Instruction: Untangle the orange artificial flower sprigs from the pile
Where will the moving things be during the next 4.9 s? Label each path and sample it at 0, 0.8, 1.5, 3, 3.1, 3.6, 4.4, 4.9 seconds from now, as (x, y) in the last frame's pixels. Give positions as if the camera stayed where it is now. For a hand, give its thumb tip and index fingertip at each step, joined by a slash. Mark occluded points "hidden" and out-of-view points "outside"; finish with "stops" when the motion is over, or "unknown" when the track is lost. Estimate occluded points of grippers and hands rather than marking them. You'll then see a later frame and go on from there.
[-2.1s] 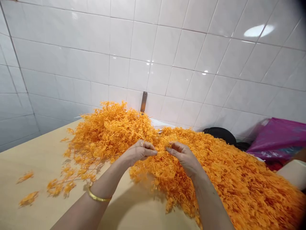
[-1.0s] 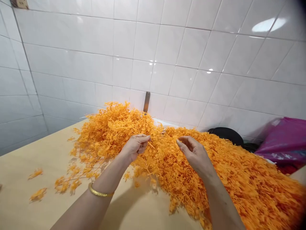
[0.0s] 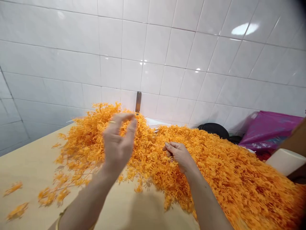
orange artificial flower sprig: (148, 163) (150, 156) (155, 160) (158, 160) (155, 162) (154, 163) (151, 171) (146, 186)
left hand: (147, 130)/(148, 127) (156, 143)/(156, 144) (156, 149)/(155, 155) (154, 160)/(154, 163) (154, 160)/(154, 164) (151, 164)/(155, 164) (153, 157)/(154, 162) (156, 157)/(155, 166)
right hand: (165, 142)/(165, 151) (156, 149)/(157, 152) (161, 144)/(163, 151) (177, 138)/(177, 147) (193, 138)/(191, 144) (161, 150)/(159, 147) (158, 148)/(157, 145) (191, 135)/(191, 139)

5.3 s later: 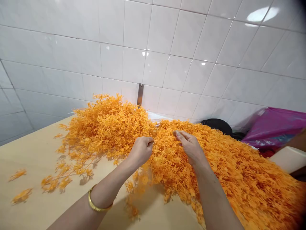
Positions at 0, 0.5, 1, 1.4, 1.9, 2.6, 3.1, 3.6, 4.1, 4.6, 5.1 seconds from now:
orange artificial flower sprig: (142, 174) (144, 176) (146, 182) (147, 184) (146, 179) (146, 187) (145, 185) (145, 184) (144, 187) (140, 184) (146, 175)
left hand: (153, 143)/(151, 151) (149, 143)/(152, 128) (160, 150)/(159, 156) (164, 150)/(157, 156) (154, 137)/(150, 143) (164, 144)/(159, 151) (163, 143)/(161, 149) (155, 138)/(151, 145) (159, 140)/(156, 147) (151, 134)/(151, 138) (151, 129)/(154, 134)
right hand: (175, 132)/(171, 133) (167, 143)/(171, 149) (162, 148)/(161, 143) (162, 142)/(162, 143) (178, 134)/(177, 134) (183, 129)/(183, 140) (164, 137)/(167, 147) (172, 139)/(170, 137) (163, 138)/(167, 145) (180, 136)/(178, 138) (152, 147)/(153, 151)

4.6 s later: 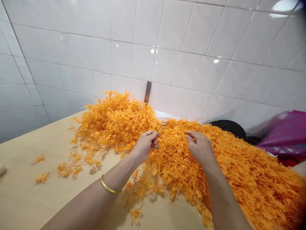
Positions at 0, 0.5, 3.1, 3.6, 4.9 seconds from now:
orange artificial flower sprig: (146, 179) (152, 171) (145, 131) (147, 141) (156, 150)
left hand: (158, 131)/(159, 136) (160, 126)/(162, 132) (152, 129)/(147, 134) (157, 133)/(153, 134) (165, 143)/(161, 146)
right hand: (188, 136)/(186, 138) (159, 144)/(160, 148) (194, 169)/(190, 154) (186, 168)/(188, 154) (177, 129)/(174, 130)

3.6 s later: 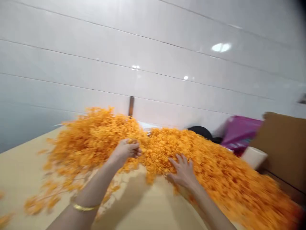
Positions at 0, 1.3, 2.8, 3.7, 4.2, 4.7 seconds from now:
orange artificial flower sprig: (131, 153) (141, 161) (141, 171) (141, 166) stops
left hand: (140, 145)/(137, 146) (148, 153)/(145, 156) (151, 162)/(150, 165) (144, 150)/(142, 155) (148, 153)/(146, 155) (148, 152)/(145, 155)
right hand: (169, 173)/(169, 159) (157, 139)/(154, 139) (145, 156)/(145, 159) (150, 145)/(154, 145) (152, 144)/(151, 147) (151, 144)/(153, 148)

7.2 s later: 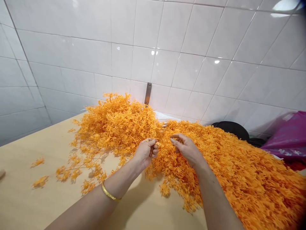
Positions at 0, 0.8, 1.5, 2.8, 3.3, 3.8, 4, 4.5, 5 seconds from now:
orange artificial flower sprig: (154, 158) (154, 155) (137, 146) (148, 155) (157, 156) (155, 157) (150, 153) (152, 164) (158, 157)
left hand: (157, 141)/(155, 143) (162, 138)/(156, 142) (147, 118)/(144, 121) (157, 128)/(154, 131) (168, 152)/(167, 145) (163, 141)/(160, 143) (160, 135)/(158, 137) (168, 148)/(171, 136) (150, 121)/(150, 131)
right hand: (170, 139)/(170, 139) (163, 137)/(167, 147) unknown

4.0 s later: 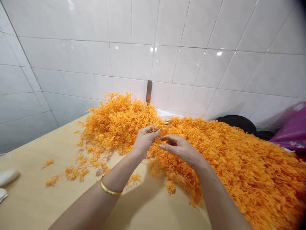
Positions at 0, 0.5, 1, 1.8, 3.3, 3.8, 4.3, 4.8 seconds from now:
orange artificial flower sprig: (154, 150) (157, 161) (162, 154) (171, 164) (158, 137) (156, 138) (146, 167) (146, 167)
left hand: (163, 132)/(161, 133) (172, 144)/(174, 132) (152, 118)/(152, 128) (172, 147)/(170, 144) (164, 130)/(165, 134) (167, 141)/(167, 139) (166, 132)/(167, 129) (171, 143)/(168, 150)
right hand: (160, 145)/(160, 143) (156, 151)/(155, 151) (185, 127)/(183, 127) (188, 128)/(186, 129) (182, 125)/(176, 129) (179, 131)/(179, 138) (175, 135)/(178, 143) (170, 136)/(172, 140)

